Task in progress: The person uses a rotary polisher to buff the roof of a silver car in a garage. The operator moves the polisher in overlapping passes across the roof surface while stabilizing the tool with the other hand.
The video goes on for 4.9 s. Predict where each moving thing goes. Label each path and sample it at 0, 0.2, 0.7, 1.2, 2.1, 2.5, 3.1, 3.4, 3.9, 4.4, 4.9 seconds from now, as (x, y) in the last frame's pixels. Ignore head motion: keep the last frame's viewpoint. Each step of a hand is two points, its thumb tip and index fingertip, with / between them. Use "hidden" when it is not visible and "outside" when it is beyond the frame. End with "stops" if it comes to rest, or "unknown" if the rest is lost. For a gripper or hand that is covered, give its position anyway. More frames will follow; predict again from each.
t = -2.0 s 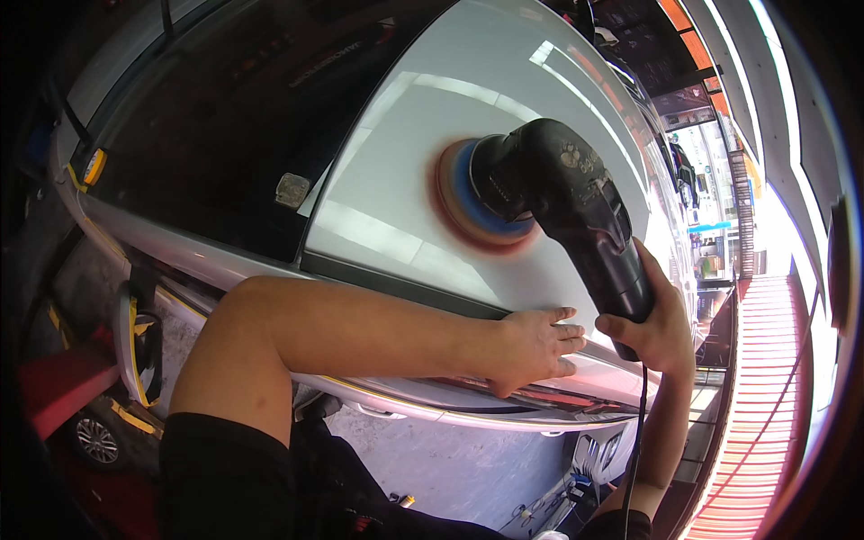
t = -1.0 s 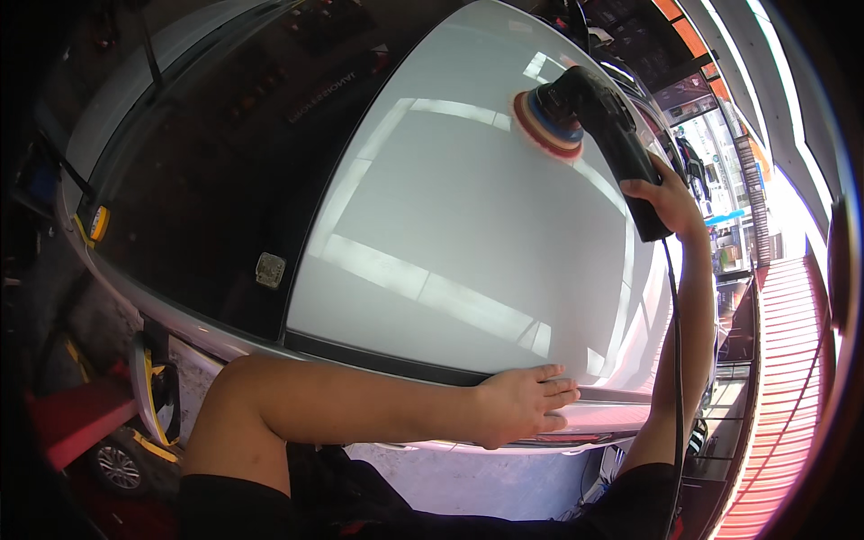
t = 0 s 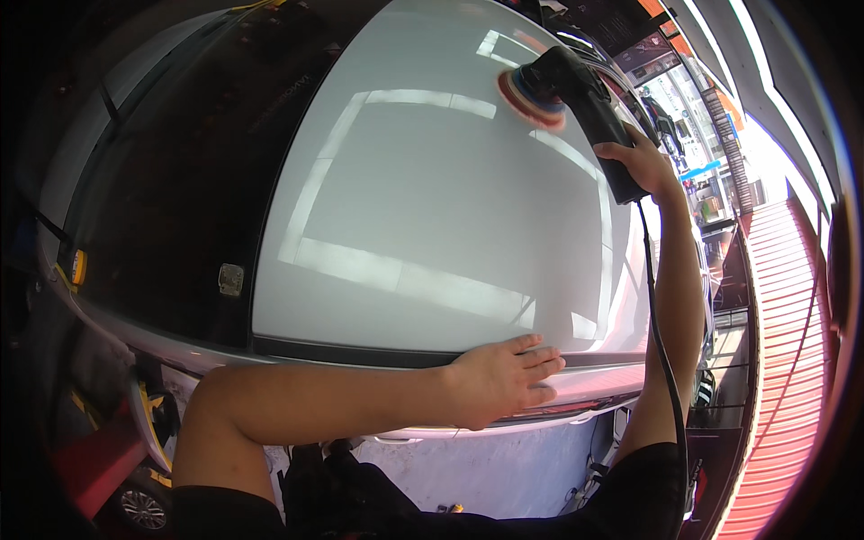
black rotary polisher: (581, 97) (589, 138) (576, 275) (618, 283) (604, 96) (619, 115) (647, 228) (649, 296) (672, 301) (675, 212) (675, 196)
left hand: (502, 408)/(548, 391) (495, 406)/(551, 390) (497, 400)/(539, 396) (549, 398)/(582, 390) (575, 411)/(591, 394) (577, 409)/(585, 394) (574, 404)/(580, 399) (563, 400)/(581, 398) (564, 403)/(577, 399) (567, 409)/(573, 402) (570, 411)/(575, 403)
right hand: (602, 149)/(610, 133) (612, 215)/(628, 173) (597, 375)/(623, 297) (625, 375)/(648, 314) (612, 124)/(613, 118) (619, 127)/(626, 126) (649, 294)/(667, 253) (645, 376)/(667, 330) (665, 366)/(681, 334) (675, 245)/(675, 239) (673, 215)/(674, 223)

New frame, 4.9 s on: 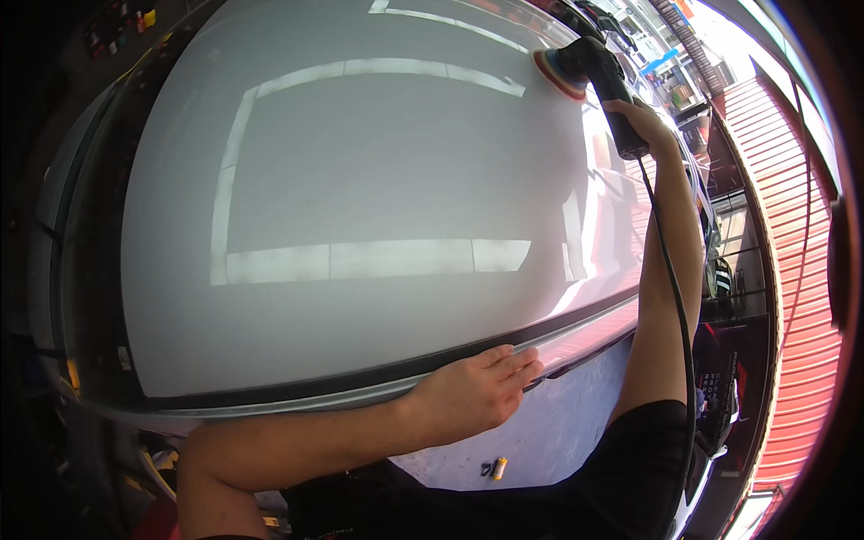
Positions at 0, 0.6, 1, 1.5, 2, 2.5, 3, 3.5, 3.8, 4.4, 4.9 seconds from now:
black rotary polisher: (602, 78) (652, 163) (649, 188) (635, 146) (633, 145) (644, 184) (665, 234) (681, 248) (670, 239) (677, 241) (683, 251)
right hand: (606, 102)/(614, 113) (655, 206)/(656, 198) (654, 248)/(659, 225) (632, 196)/(640, 185) (630, 200)/(641, 187) (647, 249)/(656, 225) (665, 307)/(674, 279) (677, 305)/(680, 290) (674, 303)/(678, 286) (678, 299)/(682, 288) (685, 298)/(686, 294)

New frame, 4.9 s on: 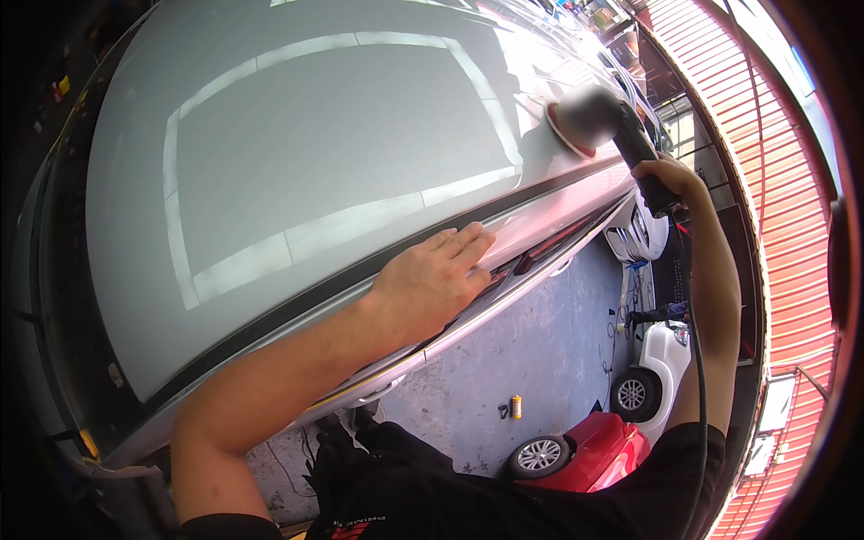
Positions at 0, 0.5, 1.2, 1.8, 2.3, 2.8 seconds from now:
black rotary polisher: (618, 130) (603, 120) (617, 150) (579, 132) (647, 224) (557, 413)
left hand: (461, 285)/(479, 272) (455, 285)/(480, 270) (452, 286)/(473, 271) (451, 285)/(472, 271) (436, 294)/(464, 237) (522, 135)/(493, 95)
right hand: (634, 171)/(636, 171) (624, 177)/(624, 165) (627, 205)/(642, 144) (599, 201)/(609, 150) (639, 283)/(629, 267) (557, 443)/(538, 439)

